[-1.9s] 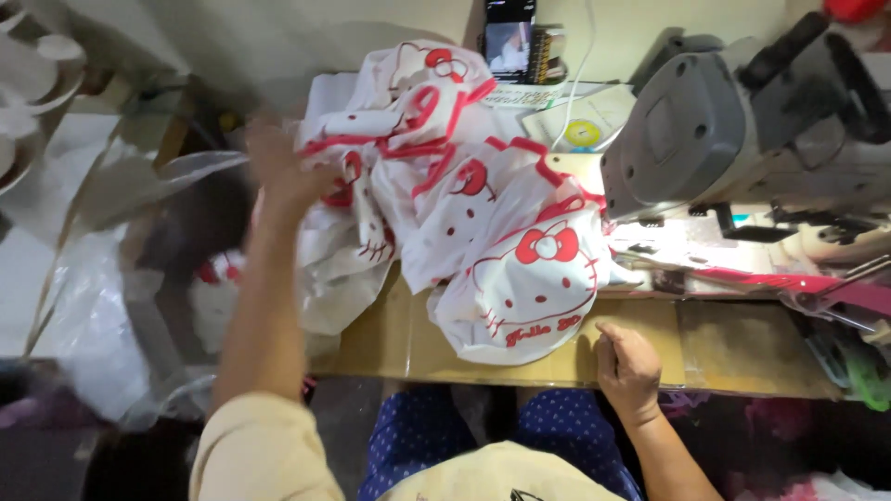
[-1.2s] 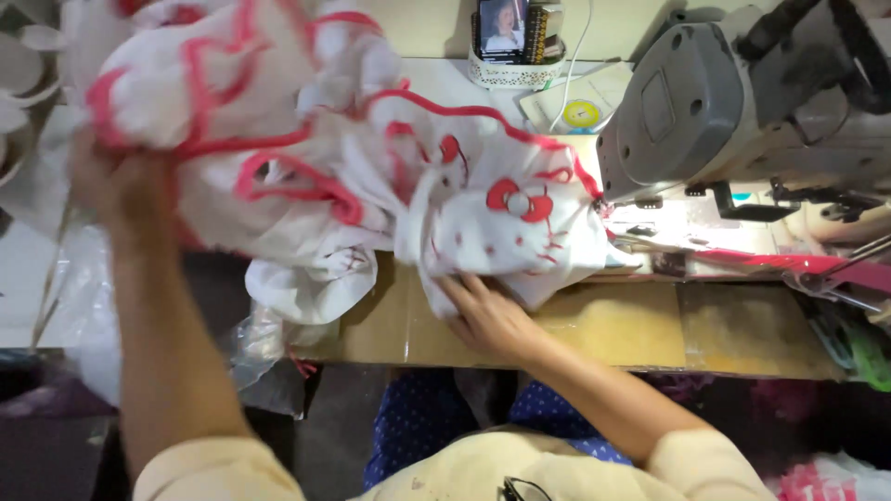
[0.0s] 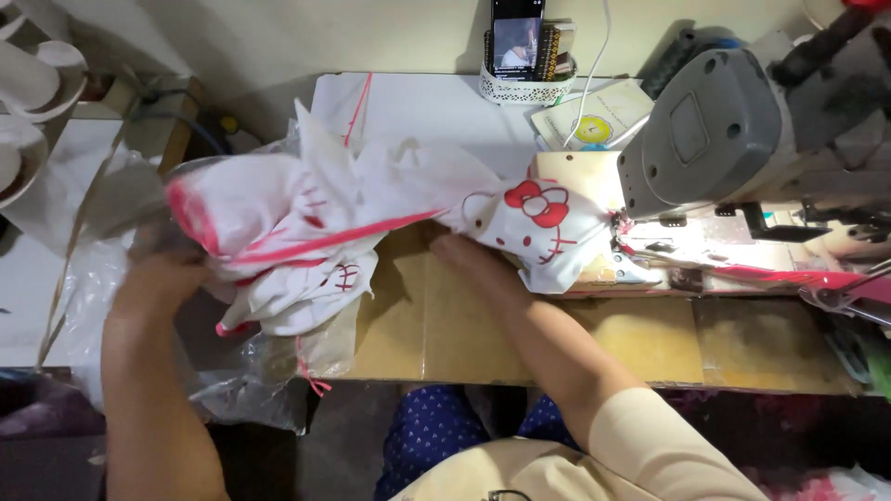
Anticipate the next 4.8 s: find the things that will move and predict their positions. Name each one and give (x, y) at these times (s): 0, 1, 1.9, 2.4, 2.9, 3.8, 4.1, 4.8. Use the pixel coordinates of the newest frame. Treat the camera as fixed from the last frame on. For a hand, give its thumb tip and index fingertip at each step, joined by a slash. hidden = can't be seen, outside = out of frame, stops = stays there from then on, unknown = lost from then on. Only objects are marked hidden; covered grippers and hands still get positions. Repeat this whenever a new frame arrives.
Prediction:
bunch of white Hello Kitty shirts with pink trim: (348, 223) (537, 199) stops
stack of white shirts with pink trim: hidden hidden outside outside outside (672, 425) (367, 246) (347, 263)
left hand: (214, 282)/(186, 236) (483, 297)/(490, 258) (497, 343)/(514, 321) unknown
right hand: (464, 224)/(443, 223) (547, 386)/(541, 379) outside outside outside (703, 465)/(735, 440) (443, 302)/(436, 264) (481, 252)/(472, 249)

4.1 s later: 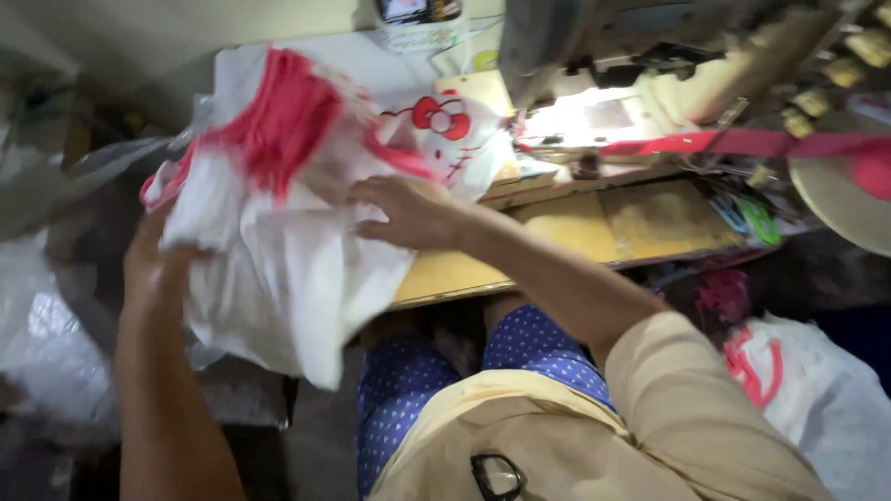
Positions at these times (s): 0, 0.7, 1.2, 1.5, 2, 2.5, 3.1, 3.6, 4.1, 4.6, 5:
stack of white shirts with pink trim: (285, 209) (268, 227) stops
white Hello Kitty shirt with pink trim: hidden (296, 227) (303, 218) (360, 207) (488, 257) (477, 247) (454, 221) (450, 207) (453, 168) (437, 126) (430, 133)
left hand: (202, 255)/(178, 194) (380, 269)/(361, 247) (327, 267)/(328, 269) (411, 182)/(410, 167) (517, 186)/(519, 155) (460, 243)/(467, 231) (427, 125)/(421, 120) (458, 263)/(455, 214) (450, 183)/(452, 179) (473, 182)/(456, 152) (376, 276)/(361, 257)
right hand: (355, 232)/(343, 201) (388, 188)/(380, 188) (375, 204)/(366, 178) (473, 232)/(465, 204) (562, 225)/(559, 234) (554, 217)/(557, 227) (528, 221)/(534, 227) (537, 234)/(536, 210) (537, 189)/(531, 172) (500, 163)/(498, 144) (431, 182)/(430, 172)

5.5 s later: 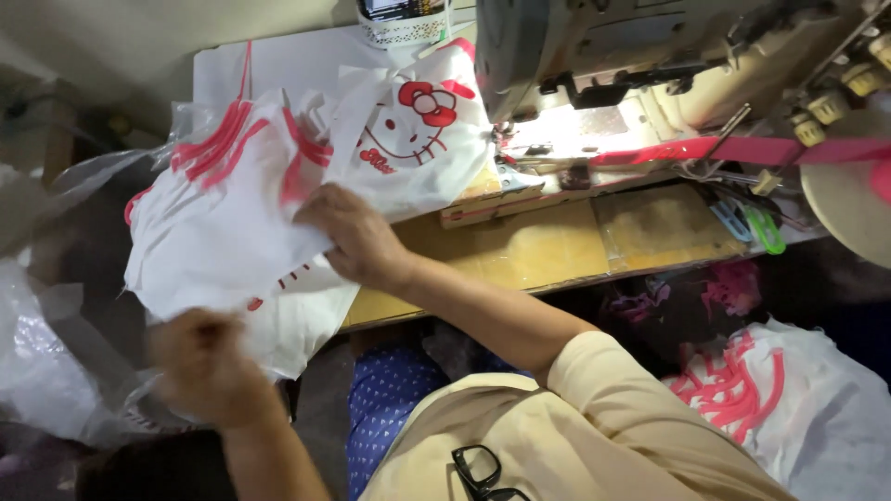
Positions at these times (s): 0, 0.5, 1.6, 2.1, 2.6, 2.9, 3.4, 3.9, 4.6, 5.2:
white Hello Kitty shirt with pink trim: (251, 230) (441, 267) (461, 247) (460, 212) (457, 210) (449, 179) (418, 157) (414, 145) stops
white Hello Kitty shirt with pink trim: hidden (256, 237) (256, 237) (256, 237) (256, 237) (256, 237) (256, 237) (254, 253) (438, 263) (455, 258)
left hand: (243, 316)/(232, 323) (483, 208)/(497, 183) (431, 189)/(415, 174) (451, 224)/(460, 178) (448, 261)/(484, 229) (433, 194)/(468, 170) (440, 261)/(434, 234) (313, 309)/(312, 301) (454, 215)/(460, 206) (490, 185)/(493, 158)
right hand: (326, 243)/(300, 216) (518, 259)/(509, 257) (538, 275)/(537, 279) (521, 242)/(518, 233) (531, 243)/(527, 219) (520, 192)/(511, 182) (436, 196)/(430, 183) (343, 270)/(325, 250) (512, 257)/(498, 247) (543, 232)/(550, 237)

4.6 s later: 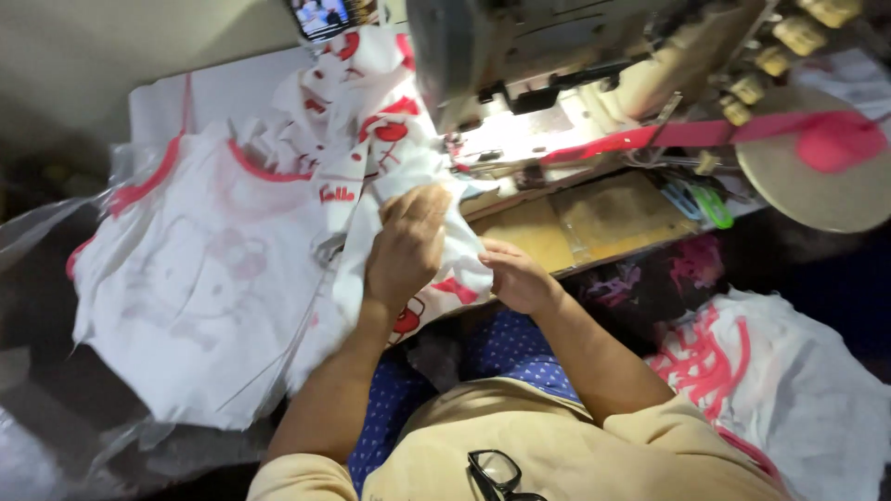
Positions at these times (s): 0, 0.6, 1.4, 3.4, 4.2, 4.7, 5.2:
white Hello Kitty shirt with pink trim: (404, 271) (425, 262) (450, 252) (377, 148) (362, 150) stops
white Hello Kitty shirt with pink trim: (202, 278) (202, 278) (202, 278) (202, 278) (199, 268) (409, 288) (441, 270)
left hand: (412, 223)/(418, 213) (447, 189)/(446, 162) (407, 254)/(389, 220) (349, 167)/(342, 112) (256, 333)/(258, 344) (447, 218)/(457, 194) (452, 191)/(446, 163)
right hand: (479, 257)/(463, 249) (504, 229)/(512, 233) (516, 261)/(522, 270) (424, 199)/(412, 185) (298, 260)/(275, 234) (475, 254)/(461, 247) (512, 233)/(515, 239)

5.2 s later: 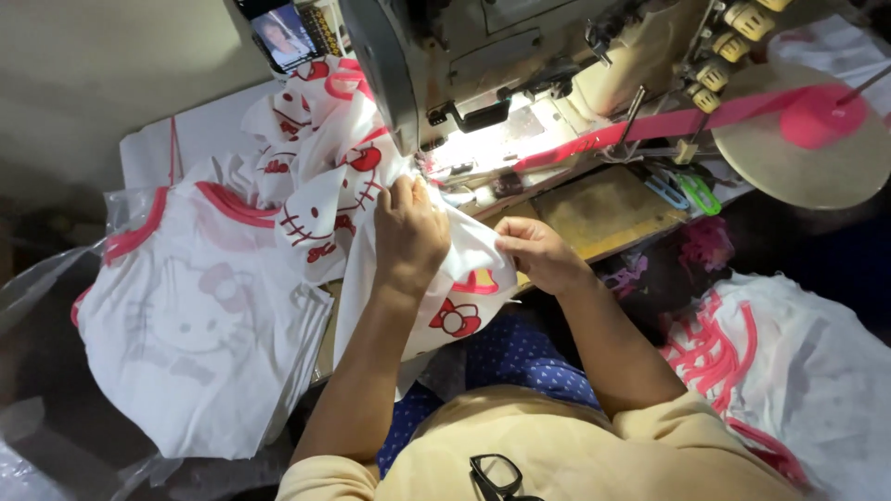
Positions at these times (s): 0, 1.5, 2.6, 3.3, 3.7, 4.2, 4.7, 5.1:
white Hello Kitty shirt with pink trim: (425, 285) (395, 250) (326, 202) (314, 182) stops
white Hello Kitty shirt with pink trim: (195, 317) (195, 317) (195, 317) (195, 323) (180, 324) (405, 294) (433, 292) (437, 276)
left hand: (429, 205)/(420, 178) (415, 305)/(421, 249) (268, 280)/(254, 248) (288, 349)/(280, 347) (220, 419)/(212, 418) (419, 240)/(429, 213) (425, 217)/(418, 197) (397, 245)/(400, 218)
right hand: (495, 240)/(498, 246) (478, 269)/(471, 232) (363, 242)/(359, 234) (312, 286)/(298, 285) (301, 301)/(265, 280) (468, 272)/(459, 266) (497, 254)/(501, 262) (494, 248)/(496, 250)

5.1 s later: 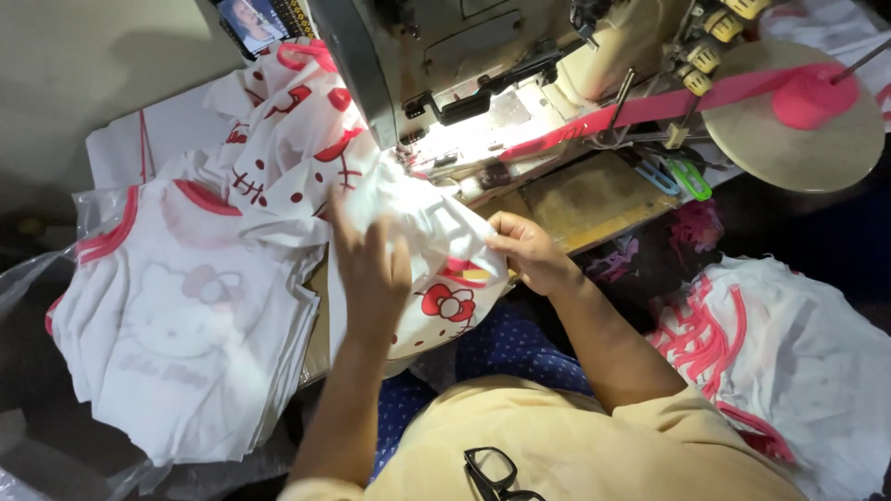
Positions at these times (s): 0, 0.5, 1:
white Hello Kitty shirt with pink trim: (425, 271) (396, 271) (390, 261)
left hand: (382, 240)/(384, 212) (340, 221)/(328, 190) (390, 267)/(337, 223)
right hand: (483, 239)/(485, 241) (475, 268)/(477, 275) (451, 249)/(442, 225)

